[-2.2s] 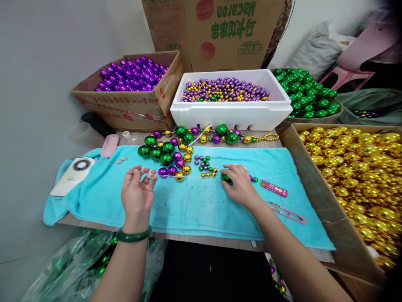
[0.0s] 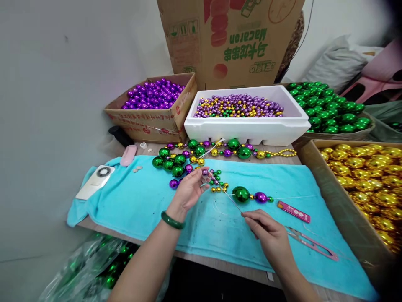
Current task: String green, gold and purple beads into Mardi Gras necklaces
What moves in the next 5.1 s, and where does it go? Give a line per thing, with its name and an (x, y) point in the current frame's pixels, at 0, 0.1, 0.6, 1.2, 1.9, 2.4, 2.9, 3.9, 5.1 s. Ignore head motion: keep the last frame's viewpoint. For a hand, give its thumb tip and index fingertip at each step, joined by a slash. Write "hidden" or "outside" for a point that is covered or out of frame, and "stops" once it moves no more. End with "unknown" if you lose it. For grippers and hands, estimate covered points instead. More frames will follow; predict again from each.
long beading needle with thread: (229, 196) (226, 198) (224, 202) (225, 202) (229, 198) (228, 201) (224, 203) (228, 208) (228, 194)
small purple bead: (205, 172) (203, 174) (199, 175) (217, 191) (238, 209) (237, 212) (236, 213) (235, 213) (244, 213)
medium gold bead: hidden hidden hidden hidden (200, 174) (197, 175) (199, 179) (219, 199) (235, 202)
left hand: (203, 171)/(208, 169) (201, 173)/(206, 169) (196, 175)/(199, 169) (201, 179)/(200, 162) (203, 177)/(203, 172) (192, 171)/(200, 170) (198, 178)/(202, 173) (217, 206)/(222, 189) (206, 178)/(210, 173)

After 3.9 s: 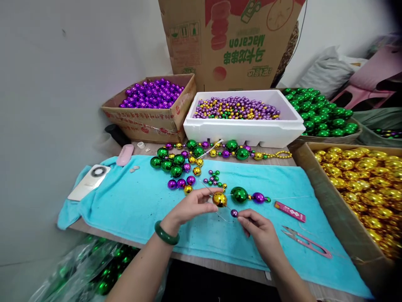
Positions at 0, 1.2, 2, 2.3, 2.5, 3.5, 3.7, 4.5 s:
long beading needle with thread: (228, 208) (227, 194) (222, 198) (221, 194) (220, 193) (209, 206) (210, 205) (217, 202)
small purple bead: (234, 213) (244, 214) (238, 214) (237, 212) (235, 211) (225, 221) (226, 219) (229, 215)
medium gold bead: (219, 200) (234, 203) (228, 204) (228, 202) (227, 201) (215, 211) (215, 210) (220, 206)
small green bead: hidden (209, 177) (205, 180) (221, 194) (220, 192) (205, 203) (207, 202) (214, 199)
medium purple bead: (172, 184) (172, 184) (172, 184) (173, 184) (174, 185) (184, 180) (184, 180) (205, 190)
left hand: (218, 206)/(222, 190) (206, 178)/(210, 174) (205, 183)/(206, 176) (179, 181)/(178, 177) (178, 188)/(176, 180) (180, 180)/(180, 179) (182, 182)/(180, 177) (210, 198)/(200, 178)
right hand: (238, 217)/(237, 219) (249, 220)/(247, 219) (242, 220)/(241, 220) (239, 217)/(239, 217) (239, 218)/(238, 217) (230, 226)/(229, 227) (231, 225)/(230, 226) (230, 218)/(231, 218)

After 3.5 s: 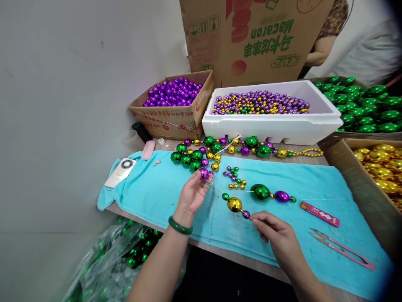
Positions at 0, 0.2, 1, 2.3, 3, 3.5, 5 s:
long beading needle with thread: (229, 200) (230, 199) (237, 196) (243, 193) (241, 196) (242, 196) (320, 158)
bead strand with large green bead: (260, 191) (260, 191) (260, 191) (260, 191) (260, 191) (260, 191) (260, 200)
small purple bead: (246, 215) (247, 213) (249, 210) (263, 217) (261, 219) (256, 213) (247, 201)
medium gold bead: (235, 205) (236, 204) (241, 201) (254, 206) (251, 209) (248, 204) (236, 197)
small green bead: (225, 196) (227, 195) (234, 193) (246, 197) (243, 200) (241, 195) hidden
medium purple bead: (204, 174) (204, 173) (227, 183) (238, 186) (234, 189) (234, 186) hidden
small gold bead: hidden hidden hidden (222, 169) (221, 171) (229, 178) hidden
left hand: (201, 173)/(201, 172) (203, 174)/(201, 170) (232, 191)/(221, 172) (220, 170)/(224, 165) (220, 174)/(221, 168) (229, 179)/(230, 175) (228, 186)/(231, 188)
right hand: (252, 220)/(251, 221) (253, 219)/(251, 220) (252, 213)/(252, 213) (267, 220)/(261, 211) (264, 223)/(258, 213) (259, 216)/(255, 210) (362, 140)/(364, 144)

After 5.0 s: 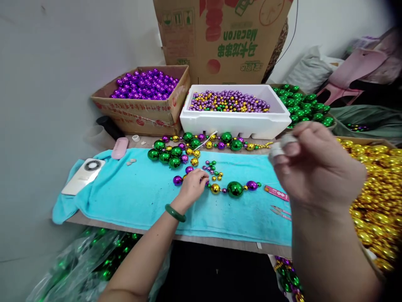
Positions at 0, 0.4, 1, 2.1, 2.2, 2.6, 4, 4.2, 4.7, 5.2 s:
long beading needle with thread: (276, 147) (276, 194) (221, 200) (213, 199) (215, 199) (217, 197) (221, 203) stops
large green bead: (175, 163) (175, 163) (176, 162) (179, 168) (178, 169) (196, 178) (208, 192) (206, 191) (204, 187) (208, 191)
left hand: (207, 179)/(210, 180) (204, 182)/(201, 175) (182, 167)/(176, 156) (174, 167)/(179, 165) (178, 170)/(179, 163) (200, 186)/(194, 166) (212, 210)/(208, 177) (209, 206)/(205, 175) (206, 197)/(203, 171) (212, 207)/(207, 176)
right hand: (301, 132)/(302, 135) (294, 189)/(290, 189) (225, 210)/(223, 213) (226, 213)/(225, 216) (227, 212)/(226, 214) (228, 208)/(227, 210) stops

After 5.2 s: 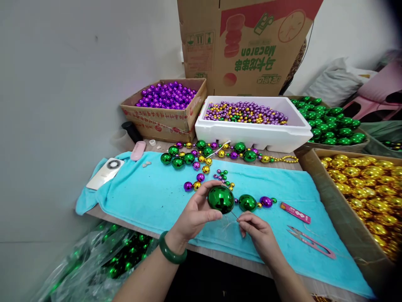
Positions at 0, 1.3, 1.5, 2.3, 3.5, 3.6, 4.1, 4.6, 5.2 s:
long beading needle with thread: (233, 214) (234, 203) (237, 197) (235, 194) (237, 189) (235, 194) (226, 198) (227, 198) (229, 199)
large green bead: (220, 199) (239, 209) (243, 206) (244, 206) (247, 204) (243, 206) (234, 208) stops
small purple bead: hidden hidden hidden (218, 170) (239, 191) (235, 194) (225, 196) stops
medium gold bead: (197, 185) hidden hidden hidden hidden (200, 180) (201, 174) (201, 175) (213, 182)
left hand: (224, 216)/(220, 184) (210, 182)/(213, 179) (214, 176)/(216, 178) (218, 172)/(220, 167) (201, 188)/(202, 182) (204, 183)/(204, 175) (199, 173)/(199, 170) (199, 173)/(200, 169) (217, 188)/(211, 171)
right hand: (240, 222)/(238, 222) (246, 220)/(246, 221) (250, 219)/(249, 220) (253, 218)/(253, 221) (253, 216)/(253, 217) (251, 218)/(251, 220) (244, 219)/(244, 222) (247, 218)/(247, 221) (246, 215)/(245, 218)

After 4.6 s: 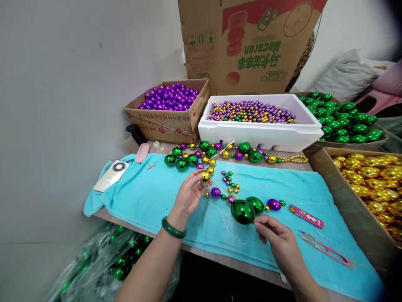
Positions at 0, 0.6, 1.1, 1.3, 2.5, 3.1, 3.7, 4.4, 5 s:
long beading needle with thread: (232, 201) (234, 202) (235, 203) (236, 205) (236, 206) (234, 207) (226, 200) (212, 181) (230, 177)
large green bead: (242, 211) (242, 211) (242, 212) (243, 214) (242, 215) (241, 215) (239, 215) (235, 216) (228, 224)
medium gold bead: (205, 177) (217, 184) (219, 187) (221, 190) (223, 192) (220, 191) (222, 196) (221, 198) (234, 212)
left hand: (203, 175)/(203, 171) (221, 191)/(215, 173) (224, 196)/(219, 179) (227, 199)/(221, 182) (230, 204)/(224, 185) (228, 202)/(221, 183) (219, 188)/(224, 188) (208, 165)/(210, 167) (234, 169)/(237, 171)
right hand: (254, 223)/(253, 225) (253, 220)/(252, 222) (251, 220)/(251, 223) (251, 221)/(251, 224) (249, 221)/(249, 224) (249, 223)/(249, 227) (248, 221)/(246, 217) (242, 227)/(243, 226) (242, 214)/(237, 205)

